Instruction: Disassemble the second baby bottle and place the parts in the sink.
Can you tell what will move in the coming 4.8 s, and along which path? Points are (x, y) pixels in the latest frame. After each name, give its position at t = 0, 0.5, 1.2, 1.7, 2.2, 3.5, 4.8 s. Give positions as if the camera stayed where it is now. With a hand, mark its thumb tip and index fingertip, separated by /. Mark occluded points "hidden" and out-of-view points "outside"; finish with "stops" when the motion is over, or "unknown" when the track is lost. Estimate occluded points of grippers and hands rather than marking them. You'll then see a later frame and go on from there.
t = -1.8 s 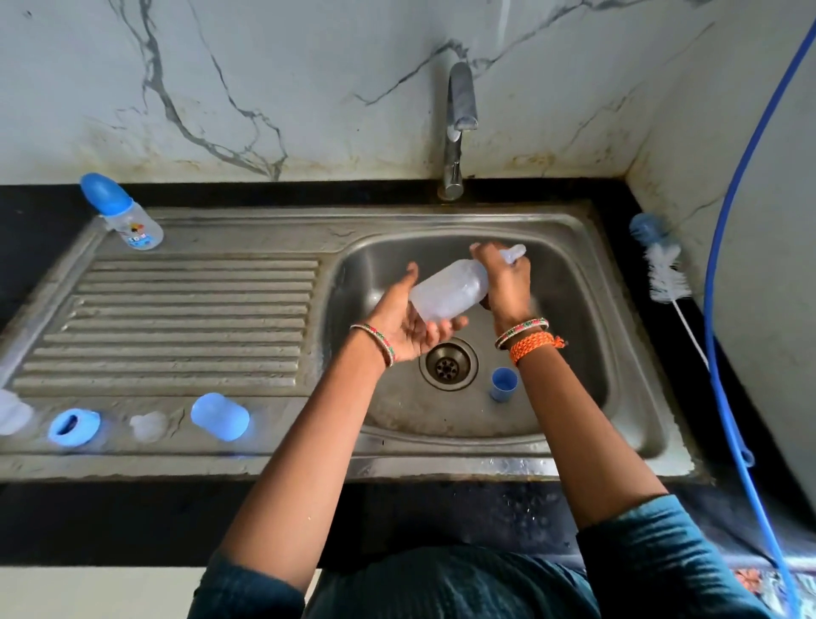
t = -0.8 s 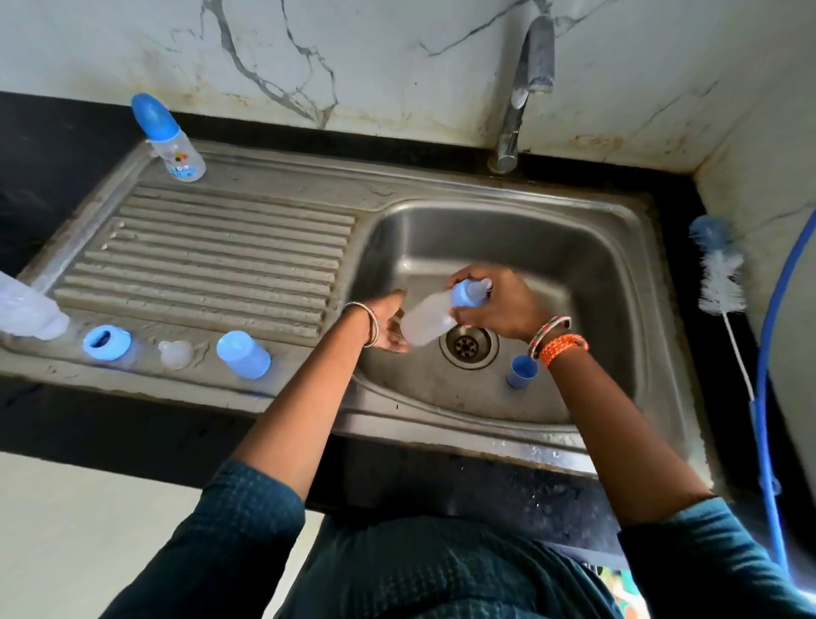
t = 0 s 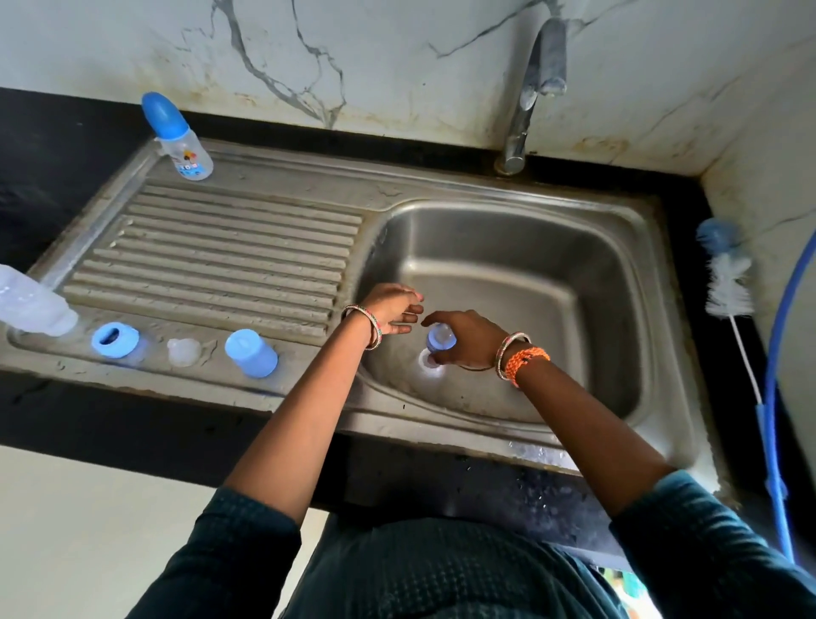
blue bottle screw ring: (441, 337) (502, 208) (505, 209) (521, 209) (538, 224) (466, 283) (480, 296)
clear silicone nipple: (441, 334) (508, 205) (506, 213) (501, 211) (497, 210) (420, 292) (420, 302)
left hand: (421, 299)/(425, 300) (492, 205)/(487, 192) (508, 210)/(487, 185) (506, 220)/(507, 182) (511, 217)/(507, 198) (417, 302)/(422, 296) (446, 302)/(433, 320)
right hand: (428, 356)/(426, 323) (472, 238)/(486, 189) (501, 212)/(495, 197) (515, 209)/(512, 201) (524, 233)/(516, 213) (459, 287)/(463, 292) (453, 327)/(458, 303)

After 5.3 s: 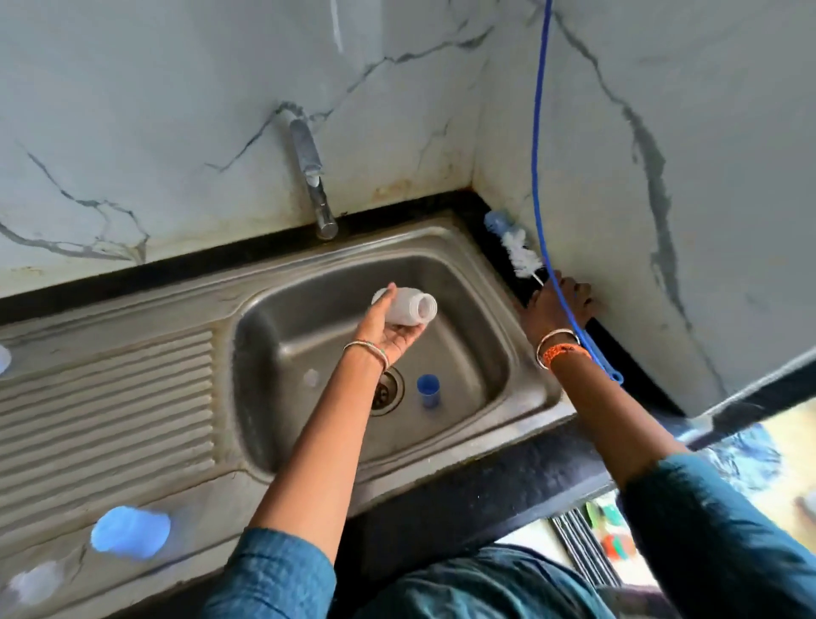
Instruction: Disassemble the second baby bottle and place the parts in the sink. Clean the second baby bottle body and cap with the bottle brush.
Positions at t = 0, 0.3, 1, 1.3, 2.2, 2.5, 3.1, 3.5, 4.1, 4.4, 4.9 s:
translucent baby bottle body: (405, 306) (403, 308) (168, 354) (135, 370) (169, 344) (164, 341) (173, 333) (166, 345) (179, 341) (175, 336) (165, 337)
blue and white bottle brush: (538, 279) (509, 280) (349, 286) (342, 295) (308, 358) (313, 309) (321, 322) (311, 333) (304, 313) (303, 302) (300, 306)
left hand: (399, 285)/(405, 302) (393, 284)/(406, 305) (139, 338)/(182, 334) (106, 347)/(163, 353) (160, 326)/(192, 328) (160, 318)/(184, 330) (157, 320)/(184, 320) (148, 327)/(176, 337) (164, 324)/(188, 330) (165, 321)/(188, 322) (152, 320)/(179, 321)
right hand: (544, 298)/(555, 286) (528, 299)/(522, 296) (375, 282)/(365, 283) (370, 290)/(355, 292) (345, 363)/(325, 377) (331, 307)/(323, 308) (335, 328)/(335, 321) (366, 329)/(379, 337) (374, 300)/(386, 319) (377, 282)/(379, 284) (387, 291)/(369, 280)

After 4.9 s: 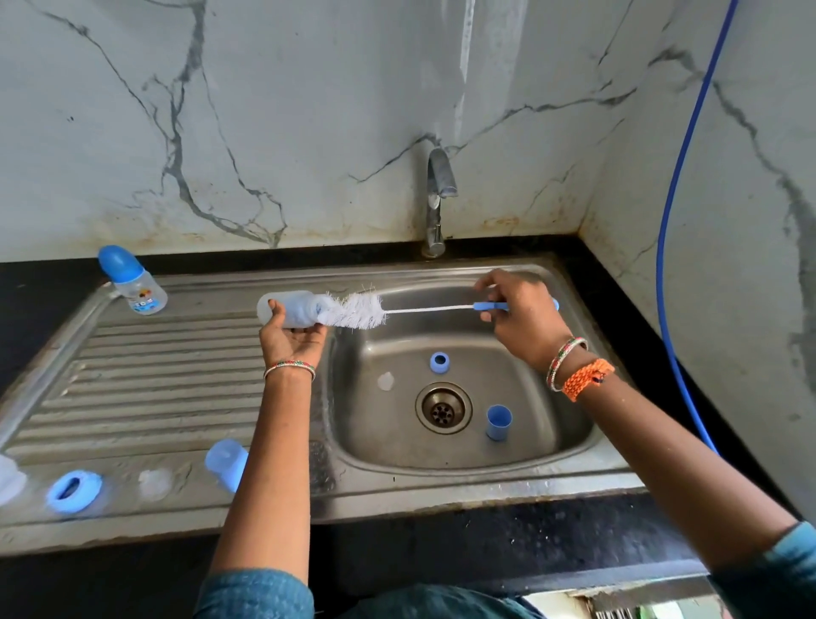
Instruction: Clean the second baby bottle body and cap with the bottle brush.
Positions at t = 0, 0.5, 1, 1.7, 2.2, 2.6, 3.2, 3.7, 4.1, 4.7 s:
blue and white bottle brush: (400, 310) (399, 315) (393, 318) (394, 310) (393, 308) (393, 304) (394, 303) (394, 318) (403, 310) (402, 343)
left hand: (287, 293)/(303, 300) (267, 290)/(291, 290) (266, 290)/(283, 293) (278, 286)/(285, 299) (278, 284)/(288, 289) (267, 276)/(290, 290) (281, 277)/(302, 289) (284, 283)/(296, 298) (294, 281)/(308, 293) (286, 282)/(305, 290)
right hand: (492, 311)/(478, 298) (479, 326)/(484, 340) (475, 339)/(478, 354) (489, 318)/(481, 309) (495, 311)/(483, 301) (489, 324)/(474, 293) (495, 328)/(469, 310) (485, 343)/(461, 327) (497, 332)/(473, 320) (483, 359)/(461, 367)

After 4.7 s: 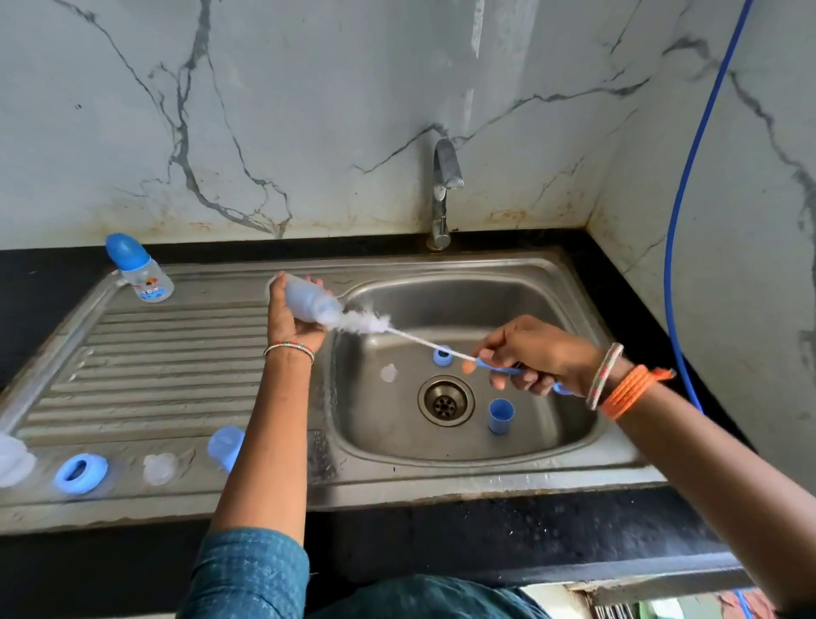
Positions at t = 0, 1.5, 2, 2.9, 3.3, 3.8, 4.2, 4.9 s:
translucent baby bottle body: (307, 300) (296, 289) (295, 296) (271, 294) (391, 363) hidden hidden (392, 410)
blue bottle screw ring: (442, 356) (442, 356) (442, 356) (442, 356) (442, 356) (442, 356) (446, 353) (395, 288)
blue and white bottle brush: (404, 334) (400, 307) (399, 315) (464, 333) (487, 297) (467, 294) (457, 300) (459, 273)
left hand: (289, 272)/(308, 280) (276, 267)/(302, 278) (283, 270)/(305, 277) (248, 272)/(270, 278) (413, 365)/(400, 355) (410, 411)/(407, 395) (442, 361)/(451, 336) (388, 284)/(398, 285)
right hand: (485, 351)/(463, 360) (484, 327)/(493, 337) (494, 319)/(489, 316) (551, 365)/(555, 394) (550, 335)/(543, 359) (526, 332)/(520, 345) (522, 318)/(518, 310) (525, 302)/(521, 292)

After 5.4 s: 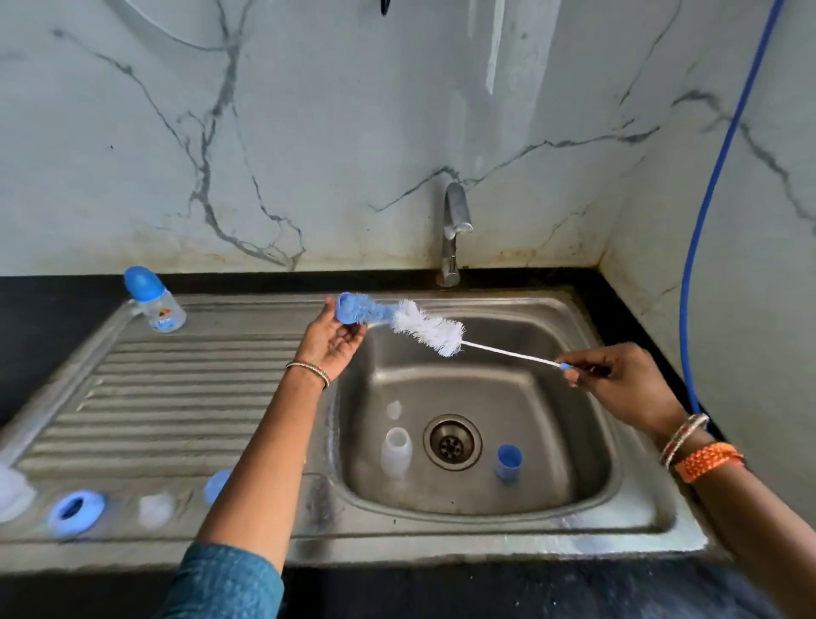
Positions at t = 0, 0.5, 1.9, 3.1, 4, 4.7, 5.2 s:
blue bottle screw ring: (349, 308) (353, 312) (343, 295) (333, 305) (344, 304) (332, 318) (336, 317)
blue and white bottle brush: (473, 345) (471, 319) (450, 316) (442, 328) (438, 344) (432, 327) (436, 322)
left hand: (332, 295)/(355, 303) (346, 293)/(357, 306) (333, 286)/(347, 293) (321, 294)/(336, 305) (331, 293)/(351, 307) (327, 292)/(339, 303) (326, 294)/(350, 305)
right hand: (565, 373)/(556, 362) (591, 330)/(572, 322) (539, 333)/(536, 344) (534, 343)/(540, 349) (526, 358)/(524, 383) (527, 350)/(518, 342) (541, 342)/(529, 333)

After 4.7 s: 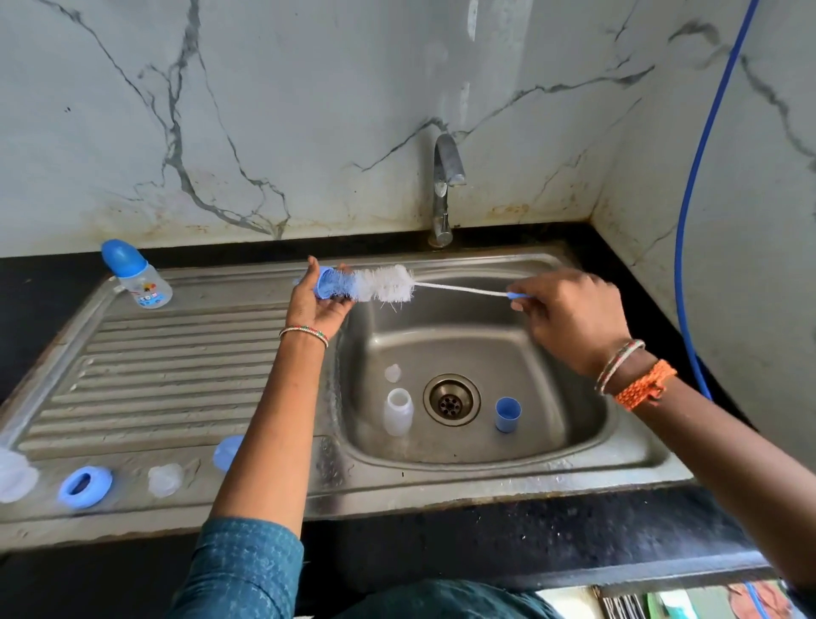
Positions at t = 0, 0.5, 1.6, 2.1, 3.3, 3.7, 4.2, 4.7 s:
blue bottle screw ring: (326, 282) (330, 281) (327, 277) (329, 280) (421, 352) (413, 351) stops
clear silicone nipple: (393, 373) (393, 373) (393, 373) (393, 373) hidden hidden (396, 280) hidden
blue and white bottle brush: (430, 285) (434, 278) (429, 300) (432, 297) (456, 295) (451, 300) (465, 300) (473, 326)
left hand: (319, 256)/(332, 266) (318, 257)/(344, 269) (316, 259)/(331, 259) (326, 262)/(337, 266) (425, 364)/(419, 348) (396, 366)/(396, 357) (388, 297)/(397, 297) (353, 273)/(366, 276)
right hand: (527, 301)/(517, 294) (540, 292)/(529, 284) (514, 304)/(521, 318) (508, 315)/(516, 340) (520, 313)/(517, 317) (510, 320)/(508, 322) (535, 323)/(531, 327) (559, 351)/(556, 359)

